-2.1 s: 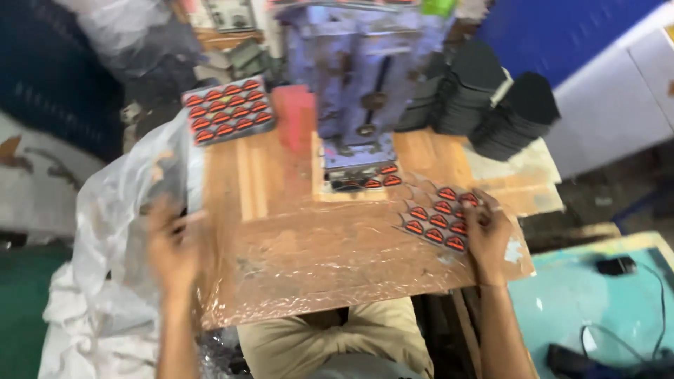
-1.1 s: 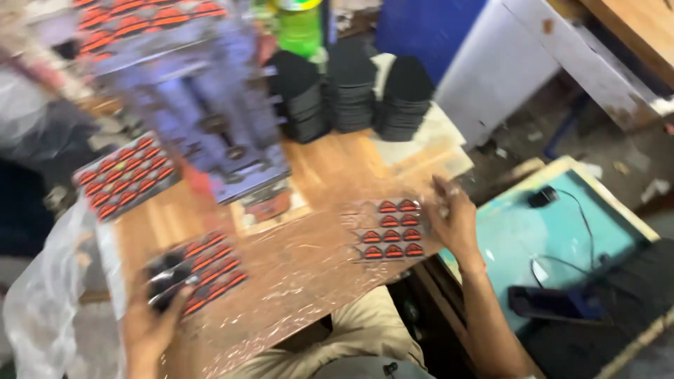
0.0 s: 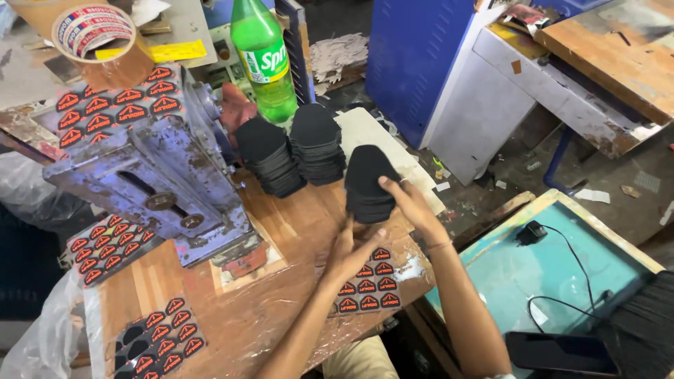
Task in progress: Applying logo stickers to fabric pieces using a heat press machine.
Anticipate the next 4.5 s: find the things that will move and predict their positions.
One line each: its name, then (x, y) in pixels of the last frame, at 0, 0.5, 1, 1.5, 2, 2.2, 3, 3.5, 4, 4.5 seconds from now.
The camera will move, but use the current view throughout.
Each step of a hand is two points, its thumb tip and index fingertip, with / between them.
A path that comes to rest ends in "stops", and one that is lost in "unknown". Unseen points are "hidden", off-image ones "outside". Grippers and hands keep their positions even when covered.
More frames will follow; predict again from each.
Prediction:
clear sheet of orange logo stickers: (363, 284) (363, 284) (363, 284) (363, 284) (363, 284) (363, 284) (363, 284) (363, 284) (353, 275) (347, 269)
black fabric piece: hidden hidden hidden hidden (355, 169) (347, 170) (248, 255) stops
left hand: (380, 231)/(351, 208) (334, 309)/(315, 267) (305, 376)/(305, 355) (278, 357)/(265, 329) (269, 341)/(256, 320) (264, 340)/(249, 318) (256, 285)/(233, 257) (259, 294)/(237, 265) (253, 292)/(236, 266) (258, 296)/(239, 268)
right hand: (385, 177)/(389, 183) (395, 232)/(395, 218) outside (348, 314)/(348, 291) (375, 198)/(371, 181) (371, 186)/(368, 177) (266, 294)/(261, 250) (269, 285)/(268, 253) (341, 286)/(355, 252) (353, 270)/(352, 266)

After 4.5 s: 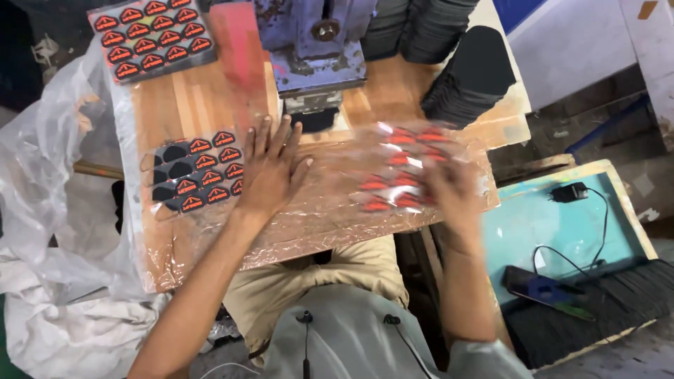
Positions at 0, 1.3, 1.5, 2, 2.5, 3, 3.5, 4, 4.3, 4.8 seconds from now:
clear sheet of orange logo stickers: (405, 166) (427, 156) (425, 157) (425, 157) (425, 157) (425, 157) (425, 157) (425, 157) (425, 157) (485, 169)
black fabric piece: (312, 120) (261, 149) (271, 152) (337, 179) (316, 117) (316, 116) (327, 117) (324, 116) (323, 115) (306, 110)
left hand: (308, 163)/(297, 126) (247, 163)/(247, 142) (258, 166)/(257, 146) (314, 216)/(289, 170) (295, 145)/(280, 107) (295, 122)/(289, 109) (307, 139)/(307, 119) (308, 151)/(301, 122) (306, 148)/(300, 119) (295, 146)/(289, 117)
right hand: (423, 169)/(421, 164) (459, 164)/(471, 146) (428, 182)/(444, 167) (347, 190)/(348, 184) (340, 110)/(346, 112) (329, 114)/(352, 110) (335, 128)/(339, 106) (340, 135)/(336, 109) (337, 139)/(337, 111) (495, 179)/(502, 178)

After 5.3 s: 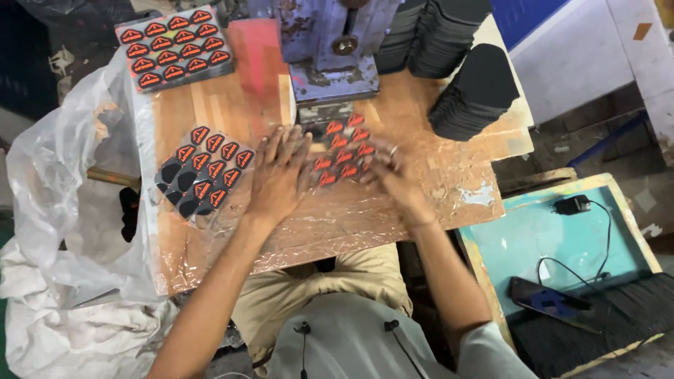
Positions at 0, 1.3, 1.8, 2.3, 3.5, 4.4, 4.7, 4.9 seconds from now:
clear sheet of orange logo stickers: (339, 151) (342, 129) (363, 128) (363, 128) (363, 128) (263, 180) (192, 179) (177, 182)
clear sheet of orange logo stickers: (205, 173) (205, 173) hidden hidden (423, 172) (453, 183) stops
black fabric piece: (319, 131) (332, 137) (336, 136) (336, 136) (336, 136) (234, 177) (162, 180) (152, 190)
black fabric piece: hidden hidden hidden hidden hidden (487, 66) (350, 176) (327, 142)
left hand: (313, 176)/(306, 136) (316, 168)/(311, 140) (249, 149)/(241, 140) (279, 141)/(281, 131) (239, 157)/(214, 129) (250, 186)/(230, 156) (187, 184)/(132, 158) (268, 173)/(238, 133)
right hand: (368, 157)/(364, 140) (368, 128)/(365, 118) (400, 213)/(394, 204) (322, 189)/(315, 181) (451, 175)/(456, 166) (491, 106)/(496, 93) (375, 226)/(378, 196) (340, 206)/(342, 161)

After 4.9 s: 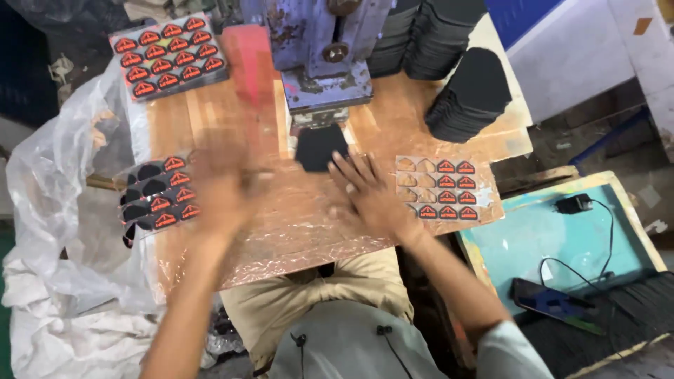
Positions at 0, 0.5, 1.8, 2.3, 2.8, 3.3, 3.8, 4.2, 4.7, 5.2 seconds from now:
clear sheet of orange logo stickers: (160, 195) (160, 195) (160, 195) (160, 195) (160, 195) (160, 195) (160, 195) (155, 216) (291, 165) (310, 214)
clear sheet of orange logo stickers: (436, 189) (436, 189) (484, 197) (336, 143) (333, 120) (340, 117) (347, 113) (336, 116) stops
black fabric piece: (145, 200) (145, 200) (145, 200) (145, 200) (145, 200) (145, 200) (145, 200) (126, 219) (276, 160) (282, 167)
black fabric piece: (320, 147) (314, 134) (318, 134) (316, 137) (321, 132) (323, 130) (331, 126) (307, 131) stops
left hand: (262, 177)/(232, 139) (306, 150)/(298, 125) (311, 172)/(308, 144) (311, 174)/(308, 141) (314, 167)/(302, 132) (316, 166)/(303, 132) (318, 166)/(306, 132) (152, 231)/(124, 227) (293, 177)/(274, 154) (286, 197)/(257, 137)
right hand: (333, 210)/(335, 166) (329, 171)/(329, 131) (497, 198)/(501, 199) (367, 142)/(360, 121) (362, 114)/(359, 112) (366, 111)/(359, 99) (368, 111)/(364, 101) (394, 186)/(393, 168) (316, 176)/(316, 168) (347, 223)/(345, 218)

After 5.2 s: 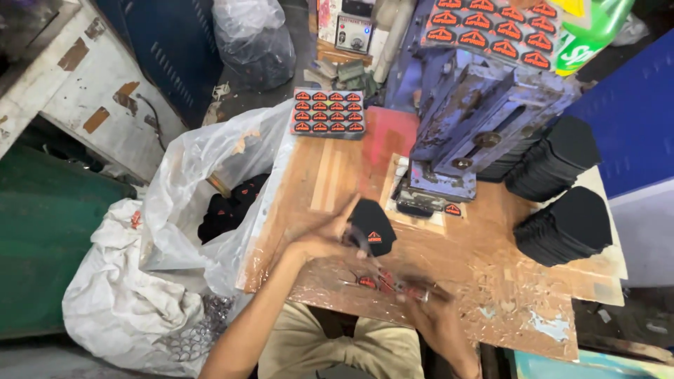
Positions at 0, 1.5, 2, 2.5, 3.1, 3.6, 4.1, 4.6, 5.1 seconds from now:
clear sheet of orange logo stickers: (379, 278) (512, 294) (512, 294) (512, 294) (512, 294) (561, 326) (411, 218) (417, 199) (423, 199)
clear sheet of orange logo stickers: (442, 207) (404, 213) (288, 219) (296, 209) stops
black fabric piece: (415, 211) (385, 204) (270, 222) (281, 216) stops
black fabric piece: hidden (594, 217) (454, 248) (410, 202) (417, 207) (418, 212) (420, 201) (413, 207) (415, 206)
left hand: (366, 254)/(358, 196) (374, 230)/(376, 178) (261, 244)/(240, 187) (391, 229)/(393, 194) (399, 238)/(403, 206) (398, 241)/(404, 212) (399, 242)/(405, 208) (394, 236)/(396, 205) (395, 234)/(393, 200)
right hand: (411, 301)/(410, 295) (579, 252)/(595, 231) (468, 296)/(468, 285) (402, 244)/(420, 209) (416, 239)/(430, 218) (555, 331)/(570, 328) (443, 244)/(439, 234) (443, 199)/(442, 192) (445, 201)/(444, 192)

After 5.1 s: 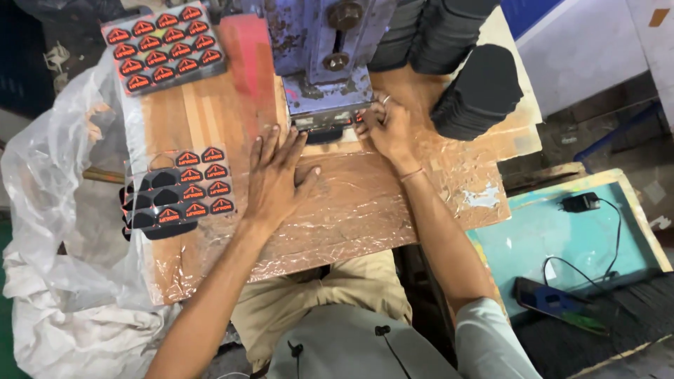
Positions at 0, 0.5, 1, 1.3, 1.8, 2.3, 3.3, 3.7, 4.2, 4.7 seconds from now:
clear sheet of orange logo stickers: (335, 119) (336, 118) (387, 109) (387, 109) (387, 109) (387, 109) (387, 109) (341, 130) (174, 191) (174, 191)
clear sheet of orange logo stickers: (179, 189) (179, 189) (179, 189) (229, 189) (304, 188) (387, 230) (450, 188) stops
black fabric piece: (161, 207) (161, 207) (161, 207) (214, 202) (296, 194) (312, 180) hidden hidden hidden hidden
black fabric piece: (323, 135) (331, 134) (353, 138) (353, 138) (353, 138) (353, 138) (340, 139) (318, 134) (236, 173) (149, 214)
black fabric piece: hidden hidden hidden hidden hidden hidden hidden (510, 78) (330, 158) (320, 134)
left hand: (317, 171)/(301, 133) (321, 171)/(307, 134) (266, 183)/(235, 159) unknown
right hand: (363, 109)/(359, 99) (368, 112)/(363, 99) (390, 142)/(390, 127) (402, 201)/(402, 186) (326, 209)/(323, 200) (397, 230)/(391, 223) (503, 167)/(537, 141) (521, 117)/(529, 99) (339, 225)/(348, 176) (334, 174)/(336, 135)

